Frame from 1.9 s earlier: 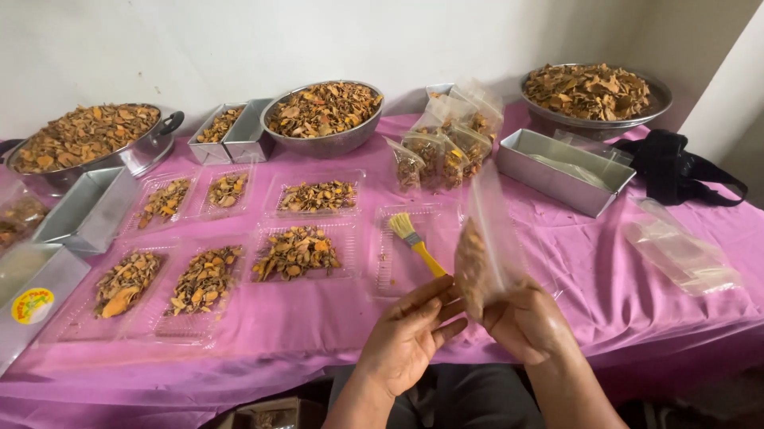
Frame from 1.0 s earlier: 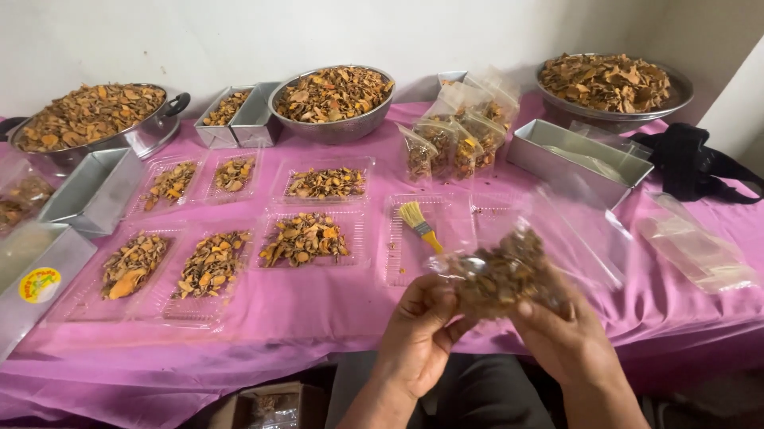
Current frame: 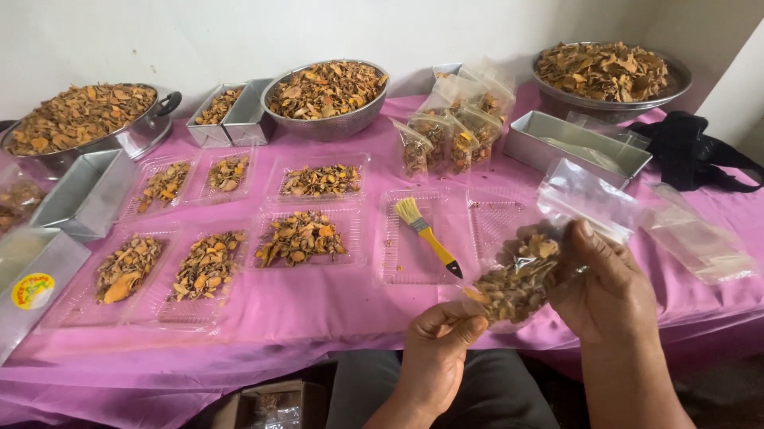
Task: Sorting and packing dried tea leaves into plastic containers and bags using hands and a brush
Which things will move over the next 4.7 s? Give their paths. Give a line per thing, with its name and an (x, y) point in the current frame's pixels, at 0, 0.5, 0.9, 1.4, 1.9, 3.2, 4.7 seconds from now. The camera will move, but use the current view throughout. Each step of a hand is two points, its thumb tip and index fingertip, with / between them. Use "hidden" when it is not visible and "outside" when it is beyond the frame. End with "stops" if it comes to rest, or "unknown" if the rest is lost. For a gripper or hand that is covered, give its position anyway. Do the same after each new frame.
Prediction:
clear zip bag of dried leaves: (546, 250) (565, 232) (557, 107) (531, 136) (515, 133) stops
yellow-handled brush: (427, 236) (427, 236) (427, 236) (427, 236) (427, 236) (553, 233) (368, 171)
empty clear clamshell container: (463, 237) (463, 237) (463, 237) (463, 237) (463, 237) (465, 248) (183, 193)
left hand: (481, 320)/(476, 310) (483, 319)/(479, 285) (460, 311)/(464, 281) (394, 299)/(393, 270) (455, 311)/(463, 287) (484, 304)/(497, 288) (219, 216)/(220, 209)
right hand: (579, 234)/(555, 232) (587, 222)/(564, 200) (563, 84)/(551, 91) (545, 153)/(540, 140) (548, 151)/(549, 134) (571, 237)/(557, 226) (367, 206)/(361, 197)

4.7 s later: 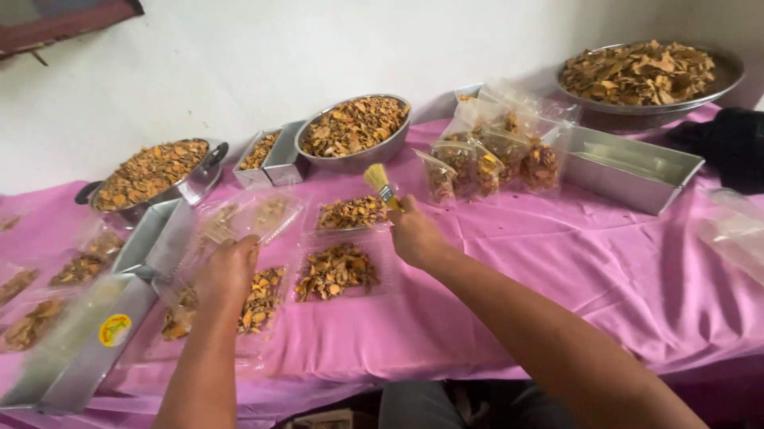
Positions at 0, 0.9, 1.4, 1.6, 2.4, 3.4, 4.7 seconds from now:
yellow-handled brush: (392, 203) (436, 276) (581, 289) (619, 295) (561, 295) (490, 210) (471, 226)
empty clear clamshell container: (227, 238) (217, 248) (239, 237) (244, 234) (236, 240) stops
clear clamshell container with dried leaves: (346, 241) (386, 295) (509, 298) (536, 293) (524, 279) stops
left hand: (259, 256)/(260, 249) (261, 260)/(265, 256) (286, 248)/(282, 235) (287, 244)/(283, 235) (351, 276)/(345, 248) (452, 333)/(461, 330) (449, 334)/(461, 329)
right hand: (393, 236)/(388, 227) (433, 304)/(433, 297) (595, 334)/(575, 306) (616, 343)/(603, 307) (565, 338)/(554, 318) (486, 215)/(481, 218) (463, 230)/(466, 247)

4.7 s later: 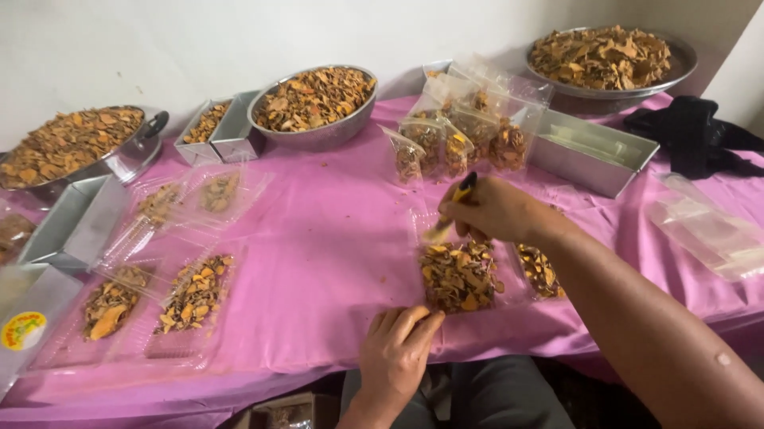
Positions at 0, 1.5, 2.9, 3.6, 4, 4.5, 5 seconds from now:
yellow-handled brush: (454, 206) (508, 216) (609, 277) (586, 250) (616, 254) (612, 267) (612, 270)
orange dried leaf piece: hidden hidden hidden (475, 253) (450, 212) hidden hidden
left hand: (427, 320)/(440, 314) (434, 320)/(441, 315) (463, 253)/(463, 257) (475, 258)/(470, 260) (424, 217)/(436, 224) (420, 228)/(432, 230) (421, 234)/(436, 237)
right hand: (442, 211)/(445, 229) (497, 219)/(490, 228) (604, 280)/(578, 264) (580, 243)/(563, 239) (617, 247)/(601, 240) (608, 259)/(592, 251) (613, 265)/(596, 256)

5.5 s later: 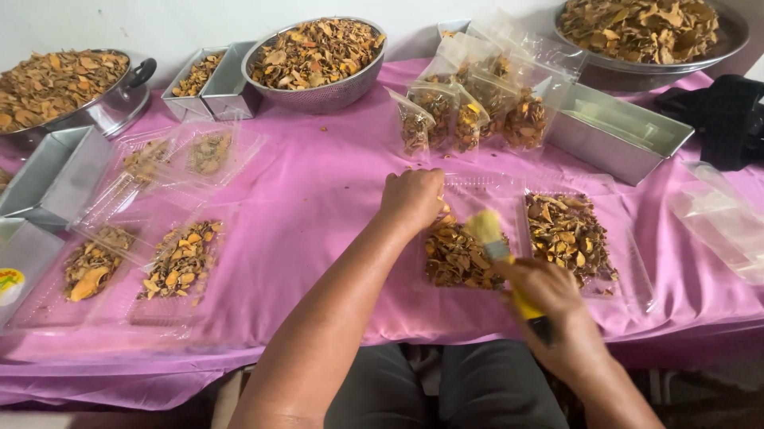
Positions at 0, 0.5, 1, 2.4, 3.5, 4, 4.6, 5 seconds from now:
yellow-handled brush: (511, 276) (517, 320) (525, 310) (617, 251) (617, 276) (570, 301) (619, 283) (638, 283)
thin dried leaf piece: hidden hidden hidden (453, 221) (439, 202) (439, 202) (439, 202) hidden
left hand: (422, 199)/(436, 199) (431, 208)/(424, 205) (420, 235)/(430, 245) (450, 222)/(453, 223) (422, 261)/(428, 277) (447, 264)/(459, 269) (424, 205)/(430, 214) (430, 231)/(444, 239)
right hand: (510, 300)/(503, 265) (508, 346)/(499, 304) (519, 329)/(506, 298) (622, 243)/(602, 231) (614, 270)/(601, 258) (578, 296)/(556, 279) (618, 276)/(593, 264) (643, 278)/(620, 264)

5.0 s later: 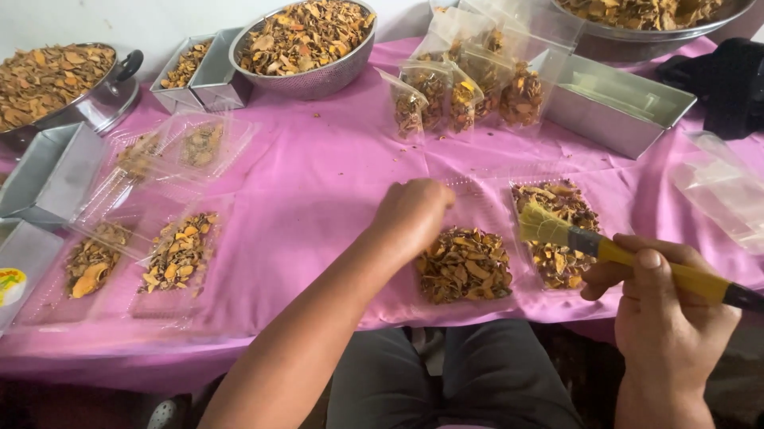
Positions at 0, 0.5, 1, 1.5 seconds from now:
orange dried leaf piece: hidden hidden (485, 254) (433, 184)
left hand: (426, 214)/(441, 222) (452, 259)/(466, 269) (481, 261)/(488, 227) (428, 184)/(433, 186)
right hand: (644, 253)/(620, 240) (645, 260)/(621, 242) (643, 260)/(617, 249) (680, 252)/(642, 239)

